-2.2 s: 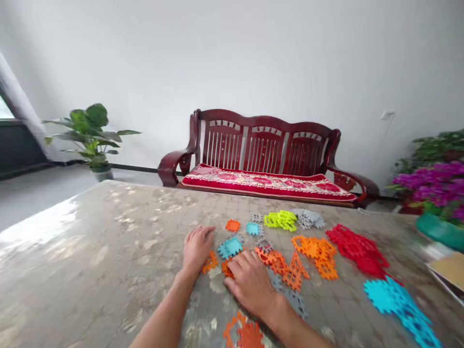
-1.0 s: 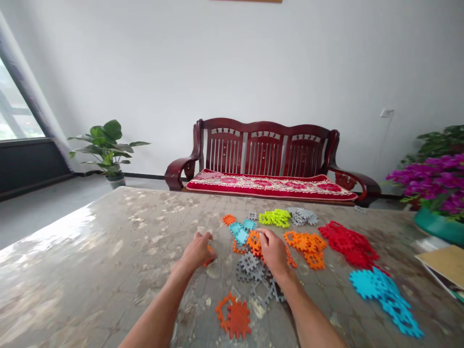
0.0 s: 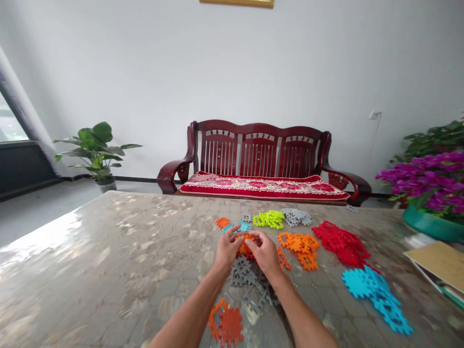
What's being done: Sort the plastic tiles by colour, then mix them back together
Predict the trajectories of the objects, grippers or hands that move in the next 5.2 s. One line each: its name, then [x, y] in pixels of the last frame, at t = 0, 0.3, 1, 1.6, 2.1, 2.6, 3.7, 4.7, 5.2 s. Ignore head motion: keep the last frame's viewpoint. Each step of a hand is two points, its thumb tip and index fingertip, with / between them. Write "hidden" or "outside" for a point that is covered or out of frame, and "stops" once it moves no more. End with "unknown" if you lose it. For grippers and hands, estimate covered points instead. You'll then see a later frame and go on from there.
solid blue square tile: hidden hidden [226, 242] [205, 238] stops
orange pentagon frame tile: hidden hidden hidden [221, 245] [221, 245] [221, 245] [221, 245] [217, 251] [270, 232]
orange openwork tile: [244, 239] [254, 236] [294, 242] hidden hidden hidden hidden hidden hidden
left hand: [247, 237]/[241, 226] [247, 234]/[244, 222] [247, 265]/[251, 253] [203, 240]/[206, 231] [196, 236]/[200, 230] [196, 235]/[201, 231] [197, 237]/[203, 233] stops
right hand: [248, 240]/[248, 235] [256, 235]/[255, 230] [299, 233]/[297, 226] [263, 258]/[261, 247] [262, 254]/[260, 246] [225, 251]/[226, 244] [230, 246]/[229, 245] [219, 255]/[217, 245] [265, 233]/[268, 225]

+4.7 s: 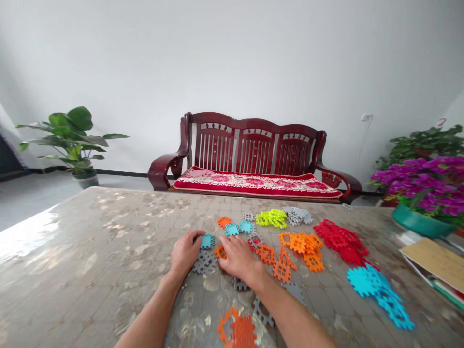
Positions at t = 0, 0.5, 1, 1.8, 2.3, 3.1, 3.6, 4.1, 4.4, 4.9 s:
solid orange square tile: [244, 333] [244, 333] [244, 333] [244, 333] [219, 303] [233, 262] [229, 260] stops
orange square frame tile: [228, 326] [228, 326] [228, 326] [228, 326] [228, 326] [228, 326] [212, 307] [217, 297] [240, 268] [279, 255]
orange pentagon frame tile: [220, 252] [276, 232] hidden hidden hidden hidden hidden hidden hidden hidden
right hand: [224, 258]/[221, 246] [272, 234]/[274, 225] unknown

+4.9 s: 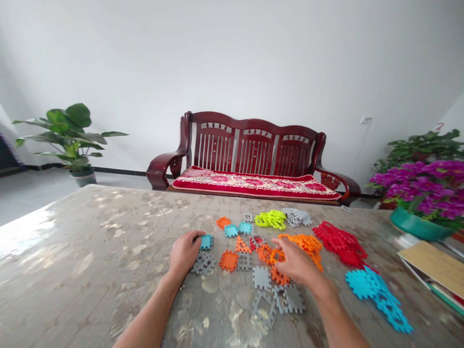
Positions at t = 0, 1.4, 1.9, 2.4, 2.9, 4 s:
orange lattice square tile: [280, 276] [272, 258] [282, 247] hidden hidden hidden
right hand: [280, 265]/[271, 244] [277, 268]/[266, 246] [286, 256]/[280, 235] [277, 245]/[270, 228] [245, 261]/[237, 249] [256, 252]/[247, 246]

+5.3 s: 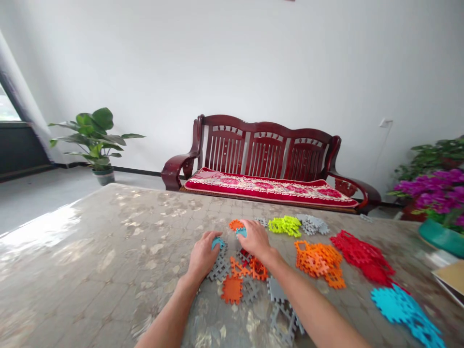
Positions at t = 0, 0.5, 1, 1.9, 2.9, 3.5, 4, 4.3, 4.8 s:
solid orange pentagon tile: [236, 225] [234, 215] [252, 242] hidden [286, 273] stops
orange triangle tile: [239, 268] [239, 268] [239, 268] [239, 268] [239, 268] [237, 266] [242, 263] [242, 261] [259, 310]
right hand: [241, 234]/[240, 222] [236, 220]/[238, 214] [258, 237]/[254, 232] [265, 263]/[258, 257] [316, 244]/[312, 243] [245, 268]/[240, 267] [247, 268]/[245, 263] [252, 266]/[249, 265] [257, 251]/[253, 257]

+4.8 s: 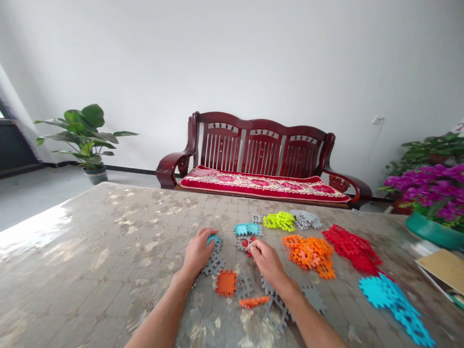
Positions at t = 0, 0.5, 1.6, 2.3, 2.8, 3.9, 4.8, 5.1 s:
solid orange pentagon tile: [277, 265] [277, 265] [277, 265] [277, 265] [277, 265] [277, 265] [243, 256] [245, 256]
orange triangle tile: [253, 302] [253, 302] [251, 342] [245, 280] [309, 230] hidden hidden hidden
solid grey square tile: [270, 282] [270, 282] [270, 282] [270, 282] [270, 282] [270, 282] [240, 263] [239, 263]
grey square frame tile: [294, 305] [294, 305] [294, 305] [294, 305] [294, 305] [294, 305] [252, 289] [252, 287]
right hand: [252, 246]/[247, 252] [250, 259]/[246, 259] [261, 328]/[257, 327] [257, 282]/[257, 281] [303, 236]/[303, 240] [290, 265]/[287, 253] [249, 249]/[244, 240] [261, 241]/[260, 231]

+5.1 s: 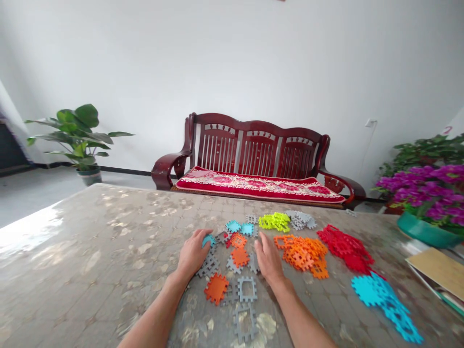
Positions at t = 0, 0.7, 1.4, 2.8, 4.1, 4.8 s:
solid blue pentagon tile: [247, 229] [247, 229] [247, 229] [247, 229] [243, 228] [238, 223]
left hand: [207, 242]/[212, 233] [211, 243]/[215, 233] [218, 250]/[222, 233] [209, 233]/[207, 223] [206, 239]/[202, 219] [206, 239]/[201, 221]
right hand: [256, 242]/[256, 232] [256, 239]/[250, 235] [262, 234]/[256, 232] [257, 244]/[250, 241] [242, 233]/[238, 227] [236, 225]/[237, 218]

